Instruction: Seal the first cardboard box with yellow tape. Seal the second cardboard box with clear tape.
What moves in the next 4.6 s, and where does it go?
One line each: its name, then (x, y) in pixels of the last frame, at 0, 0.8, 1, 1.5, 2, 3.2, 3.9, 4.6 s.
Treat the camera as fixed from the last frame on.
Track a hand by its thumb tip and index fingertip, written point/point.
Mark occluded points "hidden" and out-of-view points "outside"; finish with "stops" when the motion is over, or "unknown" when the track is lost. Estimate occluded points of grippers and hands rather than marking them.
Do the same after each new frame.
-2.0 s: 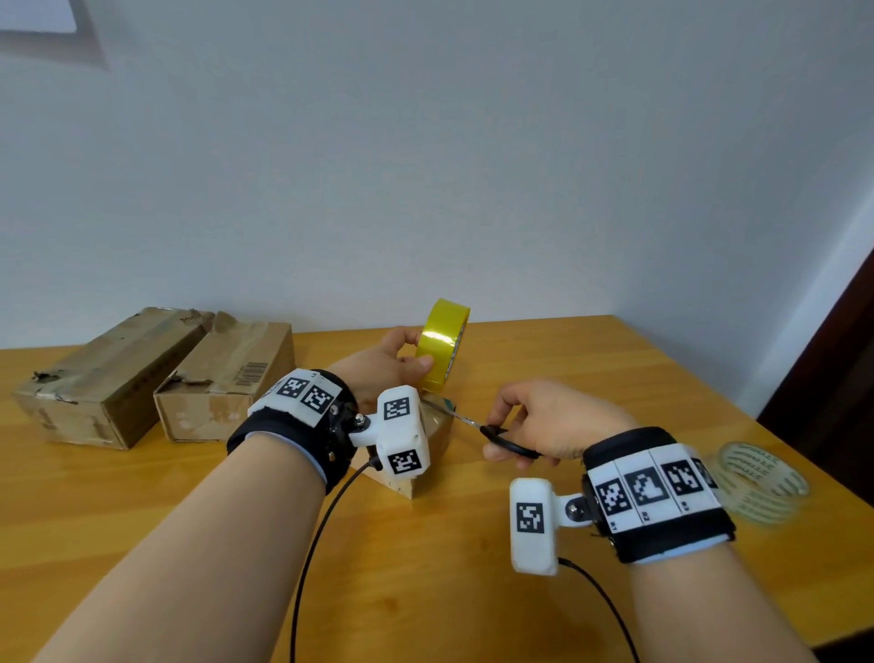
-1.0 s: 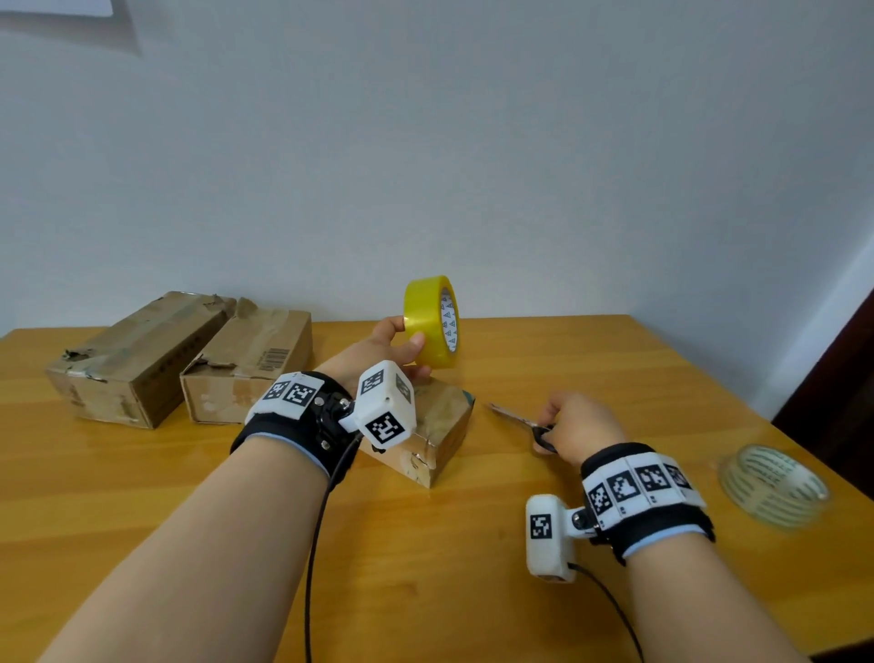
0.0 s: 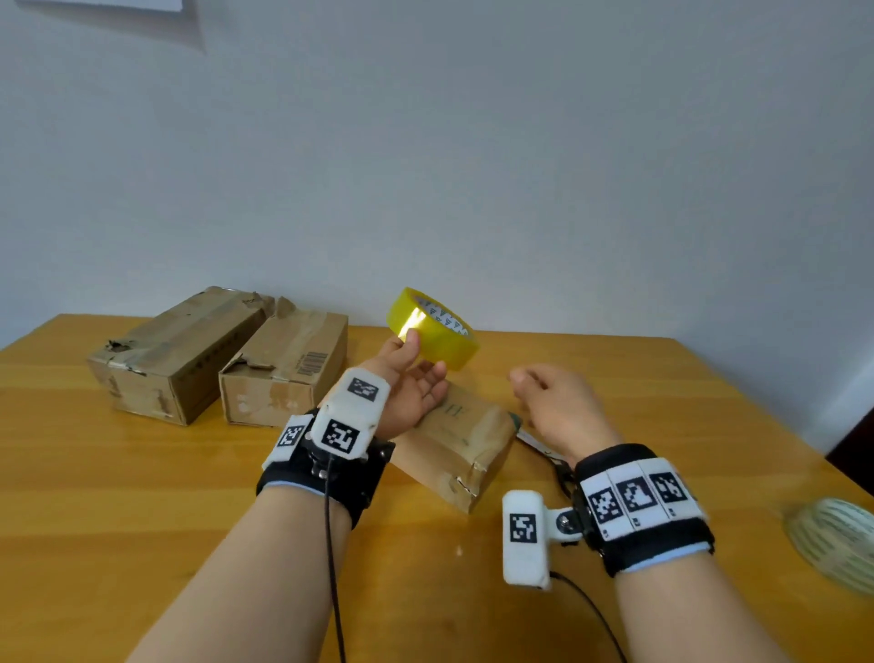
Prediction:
yellow tape roll: (433, 328) (426, 313) (441, 316) (467, 328) (451, 345) (444, 316) (444, 300) (441, 294)
left hand: (421, 331)/(425, 335) (415, 312)/(423, 310) (419, 308)/(431, 326) (432, 314)/(428, 307) (435, 334)/(441, 299) (439, 314)/(429, 277) (445, 324)/(419, 311) (444, 326)/(406, 300)
right hand: (513, 370)/(503, 391) (449, 371)/(455, 303) (448, 356)/(464, 301) (489, 336)/(477, 290) (472, 332)/(457, 277) (463, 320)/(450, 267) (454, 320)/(465, 283) (449, 313)/(458, 295)

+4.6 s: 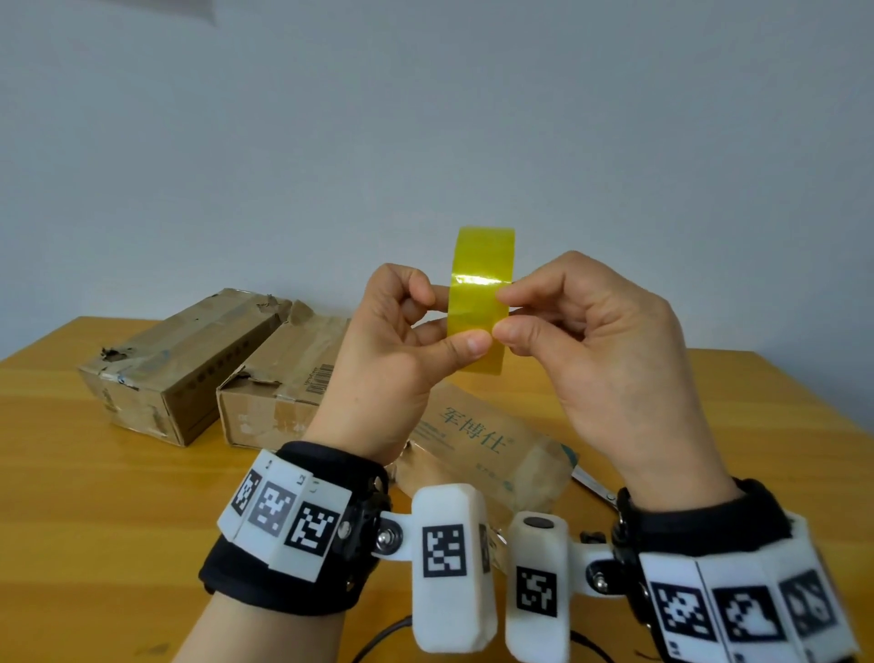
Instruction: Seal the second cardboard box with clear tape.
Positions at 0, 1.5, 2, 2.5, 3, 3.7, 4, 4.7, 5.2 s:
yellow tape roll: (479, 298) (459, 295) (463, 309) (475, 329) (493, 340) (486, 317) (506, 326) (501, 314) (506, 326)
left hand: (483, 340)/(433, 305) (489, 360)/(447, 302) (486, 350)/(453, 300) (467, 339)/(469, 314) (471, 363)/(483, 315) (483, 378)/(475, 312) (503, 390)/(490, 327) (488, 403)/(477, 339) (495, 411)/(480, 347)
right hand: (491, 324)/(504, 299) (492, 334)/(466, 266) (495, 321)/(470, 268) (494, 333)/(471, 286) (506, 307)/(499, 297) (509, 318)/(491, 286) (510, 308)/(498, 305) (500, 333)/(490, 317) (505, 311)/(485, 316)

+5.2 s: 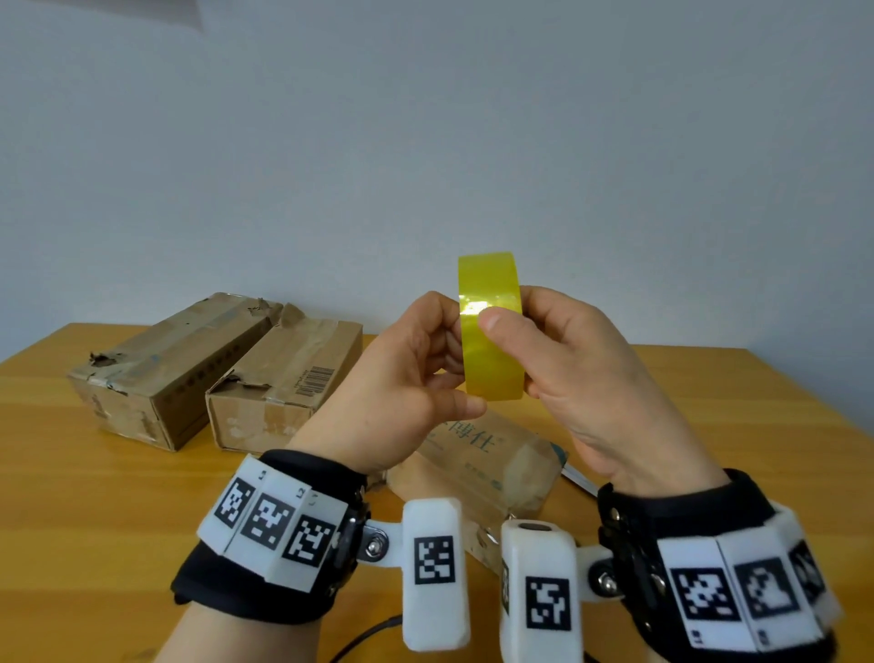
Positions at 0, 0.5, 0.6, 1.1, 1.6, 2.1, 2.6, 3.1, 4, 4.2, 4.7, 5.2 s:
yellow tape roll: (490, 325) (468, 313) (467, 312) (497, 324) (486, 313) (485, 334) (459, 324) (478, 339) (466, 333) (467, 332) (468, 327) (459, 335)
left hand: (481, 410)/(466, 347) (467, 395)/(466, 321) (468, 396)/(467, 321) (464, 407)/(475, 360) (447, 395)/(455, 351) (479, 375)/(471, 325) (447, 342)/(452, 310) (473, 383)/(466, 320) (456, 339)/(460, 320) (457, 339)/(459, 316) (461, 360)/(458, 309) (436, 333)/(460, 325)
right hand: (488, 309)/(469, 316) (460, 352)/(445, 304) (458, 349)/(447, 305) (515, 261)/(491, 322) (494, 327)/(465, 302) (490, 302)/(471, 314) (463, 335)/(444, 300) (487, 320)/(463, 312) (481, 359)/(449, 324) (483, 352)/(453, 328) (486, 340)/(457, 325) (482, 354)/(449, 316)

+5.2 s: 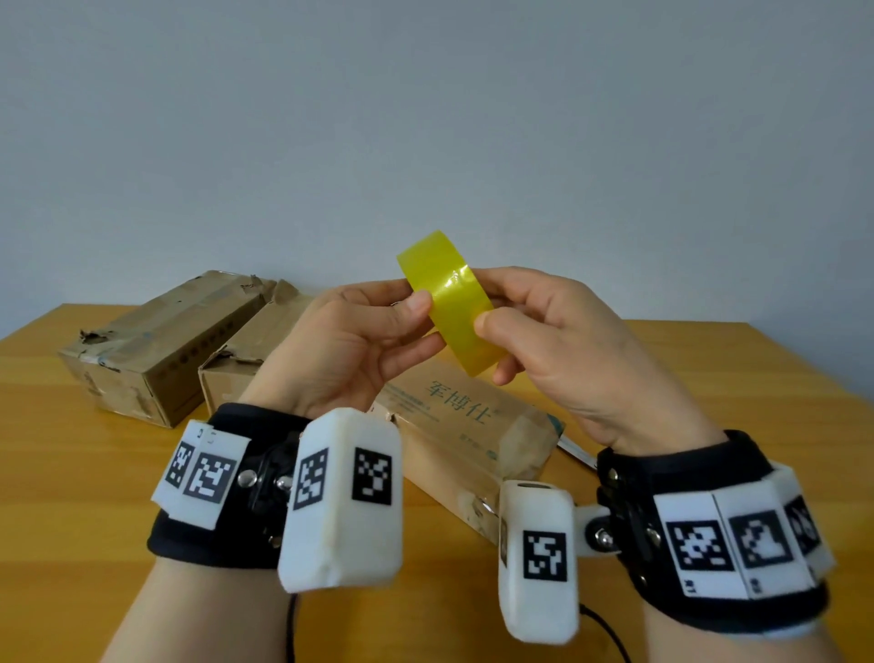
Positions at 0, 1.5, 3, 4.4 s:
yellow tape roll: (452, 302) (595, 410) stops
small cardboard box with green print and white label: (464, 437) (461, 415) (449, 409) (454, 413)
left hand: (428, 300)/(454, 294) (463, 406)/(446, 349) (425, 437)/(411, 337) (404, 336)/(411, 369)
right hand: (476, 322)/(442, 283) (506, 413)/(488, 349) (462, 409)/(435, 358) (420, 391)/(431, 369)

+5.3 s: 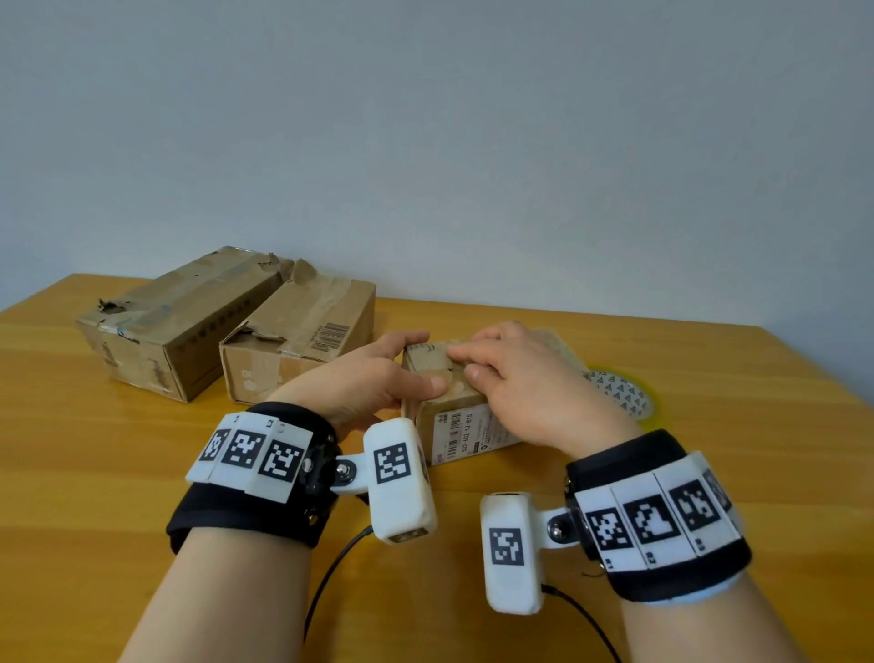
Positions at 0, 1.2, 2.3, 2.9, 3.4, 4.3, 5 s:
small cardboard box with green print and white label: (483, 398) (486, 403) (507, 407) stops
clear tape roll with green lettering: hidden hidden hidden hidden hidden (695, 352) (522, 279)
left hand: (448, 389)/(432, 338) (459, 415)/(452, 344) (417, 314)/(423, 328) (731, 408)/(743, 399) (758, 486)/(802, 489) (547, 292)/(576, 281) (460, 264)/(463, 258)
right hand: (463, 362)/(437, 340) (451, 357)/(463, 378) (522, 329)/(487, 309) (863, 476)/(794, 449) outside (751, 325)/(704, 296) (538, 276)/(540, 276)

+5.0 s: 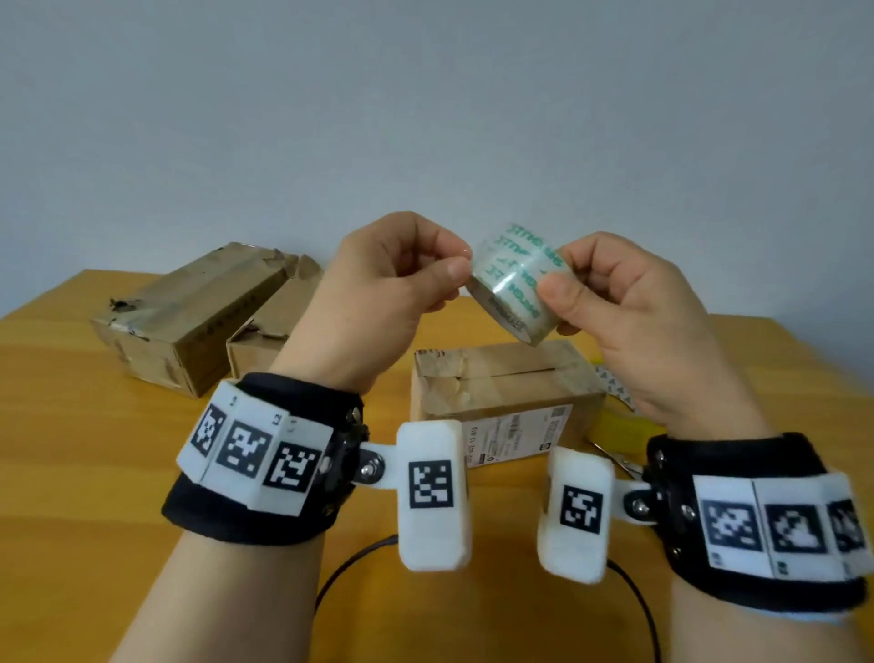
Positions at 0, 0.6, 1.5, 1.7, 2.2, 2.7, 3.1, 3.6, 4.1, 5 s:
clear tape roll with green lettering: (520, 282) (551, 286) (553, 281) (549, 259) (546, 234) (541, 255) (539, 281) (541, 299) (542, 302) (540, 327)
left hand: (459, 266)/(461, 261) (398, 234)/(418, 233) (443, 248)/(445, 254) (474, 252)/(468, 262) (523, 285)/(506, 254) (542, 276)/(499, 248) (464, 237)/(470, 243) (475, 265)/(473, 231) (466, 245)/(471, 235) (517, 289)/(498, 273)
right hand: (536, 278)/(538, 279) (605, 268)/(584, 277) (559, 286)/(573, 273) (554, 278)/(578, 264) (549, 285)/(575, 263) (536, 280)/(563, 262) (551, 276)/(561, 249) (559, 264)/(546, 248) (568, 270)/(540, 250) (532, 254)/(527, 263)

